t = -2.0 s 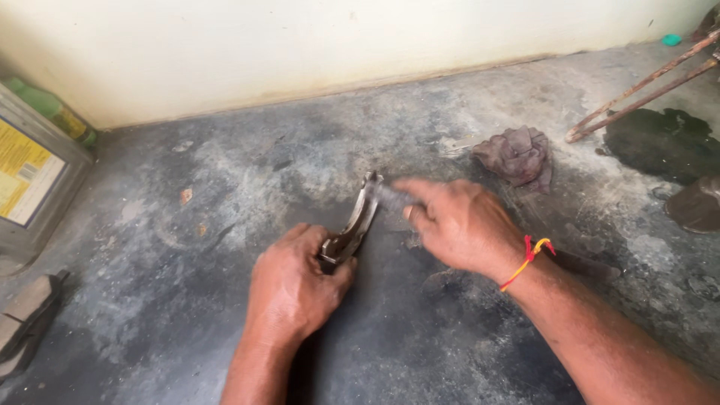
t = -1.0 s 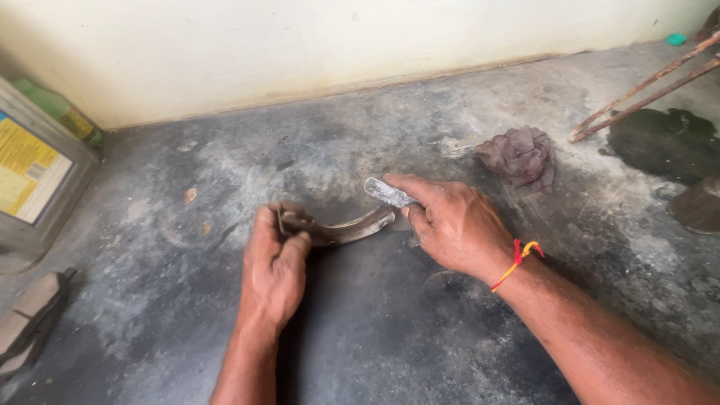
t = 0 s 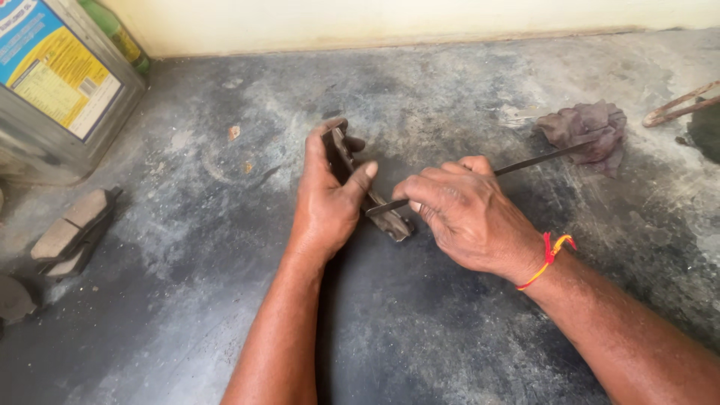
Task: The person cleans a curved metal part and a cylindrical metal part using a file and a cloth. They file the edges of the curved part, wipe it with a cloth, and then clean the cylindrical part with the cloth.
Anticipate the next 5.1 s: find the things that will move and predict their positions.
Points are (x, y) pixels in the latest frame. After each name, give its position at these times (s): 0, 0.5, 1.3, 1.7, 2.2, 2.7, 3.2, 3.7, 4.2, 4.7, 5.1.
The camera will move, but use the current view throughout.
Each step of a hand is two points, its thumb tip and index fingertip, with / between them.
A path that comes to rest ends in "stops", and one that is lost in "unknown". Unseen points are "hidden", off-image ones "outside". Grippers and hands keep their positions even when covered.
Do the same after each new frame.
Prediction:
flat metal file blade: (484, 177) (474, 179) (468, 183) (474, 176) (467, 180) (472, 175) (473, 180) (471, 190) (468, 188) (463, 195) (466, 194)
left hand: (373, 166)/(344, 120) (363, 168)/(343, 127) (366, 169)/(347, 124) (373, 170)/(358, 125) (373, 174)/(360, 123) (366, 166)/(349, 122) (366, 168)/(351, 124) (362, 167)/(347, 123) stops
right hand: (423, 209)/(402, 200) (416, 222)/(402, 214) (407, 234)/(396, 226) (396, 225)/(394, 216) (391, 216)/(400, 218) (394, 232)/(389, 217) (403, 238)/(393, 212) (401, 249)/(390, 216) (393, 253)/(386, 219) (393, 263)/(386, 226) (399, 265)/(389, 226)

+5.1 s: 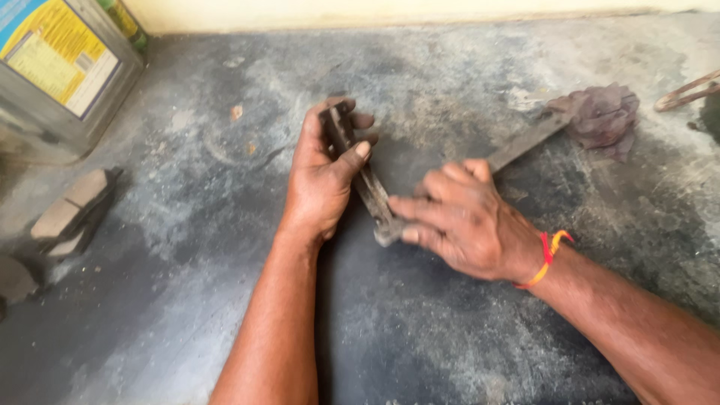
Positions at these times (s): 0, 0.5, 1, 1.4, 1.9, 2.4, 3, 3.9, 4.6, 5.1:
curved metal brake shoe: (362, 174) (362, 175) (362, 178) (365, 181) (366, 179) (364, 181) (365, 182) (366, 184) (365, 182) (367, 195)
left hand: (366, 147)/(348, 101) (366, 147)/(351, 102) (370, 151)/(356, 101) (376, 152)/(363, 103) (374, 152)/(362, 103) (374, 154)/(362, 107) (377, 158)/(366, 111) (376, 158)/(367, 108) (368, 142)/(365, 112) (353, 127)/(367, 120)
right hand: (405, 247)/(394, 209) (407, 249)/(397, 206) (413, 229)/(403, 199) (408, 224)/(401, 203) (399, 216)/(395, 198) (396, 211)/(390, 194) (394, 207)/(389, 191) (394, 213)/(393, 198) (392, 212)/(386, 192) (389, 209)/(386, 192)

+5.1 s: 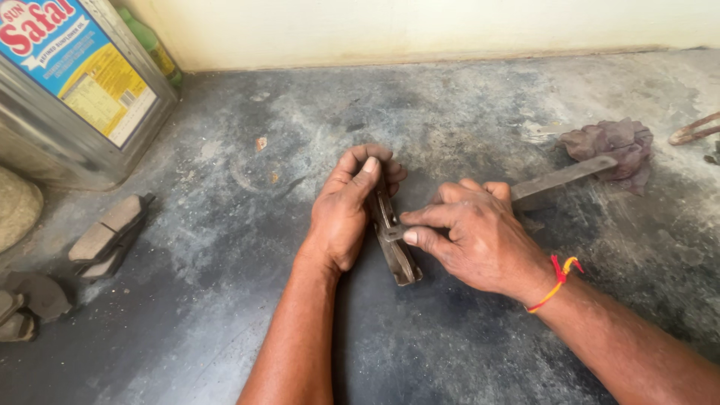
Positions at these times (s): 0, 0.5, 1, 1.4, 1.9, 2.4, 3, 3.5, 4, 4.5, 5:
curved metal brake shoe: (387, 225) (392, 232) (396, 238) stops
left hand: (374, 161)/(388, 154) (377, 164)/(395, 165) (384, 166)/(398, 172) (384, 169)/(398, 177) (387, 168)/(400, 178) (389, 165)/(400, 174) (387, 169)/(399, 177) (390, 169)/(406, 183) (382, 168)/(398, 175) stops
right hand: (408, 239)/(405, 223) (410, 243)/(408, 223) (411, 231)/(409, 208) (413, 231)/(408, 208) (412, 229)/(407, 208) (410, 225)/(407, 202) (409, 236)/(405, 209) (412, 226)/(408, 197) (419, 260)/(411, 238) (415, 227)/(413, 196) (412, 237)/(409, 214)

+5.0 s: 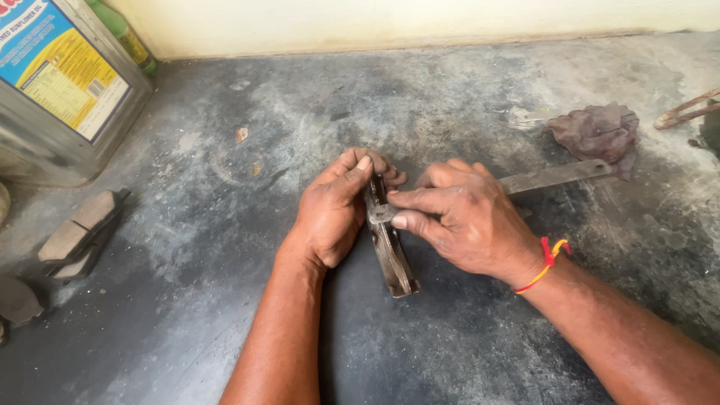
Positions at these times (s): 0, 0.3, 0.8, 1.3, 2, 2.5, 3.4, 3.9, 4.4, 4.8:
flat metal file blade: (489, 189) (489, 192) (496, 189) (499, 196) (497, 213) (493, 217) (495, 215) (488, 217) (489, 214) (484, 209)
right hand: (399, 227)/(396, 204) (400, 235)/(394, 214) (403, 243)/(395, 219) (406, 254)/(399, 237) (404, 252)/(400, 232) (413, 252)/(401, 229) (408, 260)/(396, 245) (413, 253)/(402, 237) (414, 248)/(404, 224) (412, 239)/(407, 215)

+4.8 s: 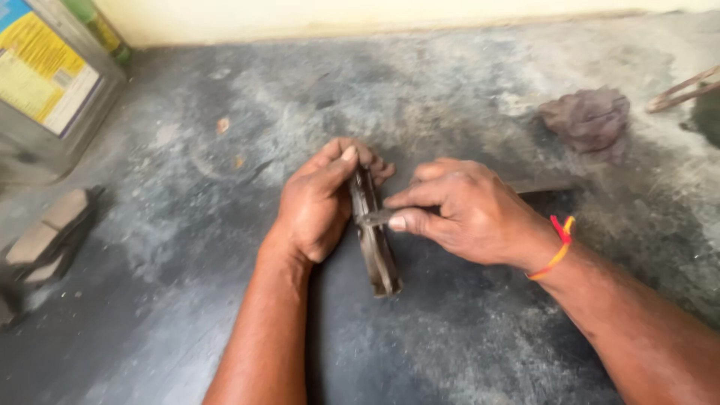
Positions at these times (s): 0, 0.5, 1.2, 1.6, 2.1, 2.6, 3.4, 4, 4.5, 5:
flat metal file blade: (475, 198) (480, 197) (468, 196) (472, 205) (477, 201) (470, 196) (471, 191) (497, 185) (499, 188) (479, 203)
right hand: (401, 230)/(396, 206) (394, 227)/(391, 205) (394, 227)/(386, 210) (396, 242)/(388, 225) (396, 245)/(387, 225) (398, 230)/(390, 209) (394, 214)/(390, 194) (393, 217)/(394, 195) (387, 217)/(393, 194) (391, 245)/(386, 223)

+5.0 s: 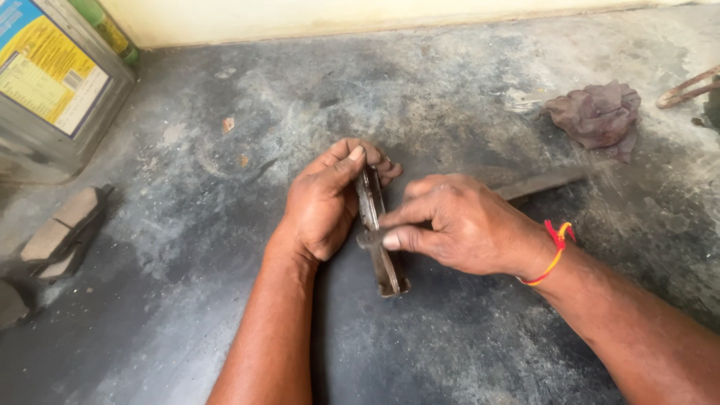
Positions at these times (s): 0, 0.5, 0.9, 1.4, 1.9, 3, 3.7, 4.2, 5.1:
curved metal brake shoe: (377, 228) (378, 230) (375, 231) (372, 229) (367, 203) (372, 206) (367, 206) (366, 207) (345, 176)
flat metal file blade: (478, 202) (483, 207) (481, 211) (492, 184) (481, 197) (502, 197) (486, 211) (508, 188) (496, 194)
left hand: (355, 148)/(375, 155) (358, 147)/(377, 155) (355, 148)/(373, 156) (346, 147)/(366, 154) (354, 133)/(360, 111) (386, 160)/(382, 131) (375, 157)/(373, 131) (377, 159)/(375, 134) (313, 130)/(308, 111)
right hand: (390, 245)/(386, 223) (393, 245)/(387, 231) (387, 248)/(383, 235) (385, 221)/(388, 196) (388, 237)/(384, 212) (395, 252)/(392, 233) (406, 284)/(390, 261) (406, 252)/(400, 236) (543, 126)/(555, 96)

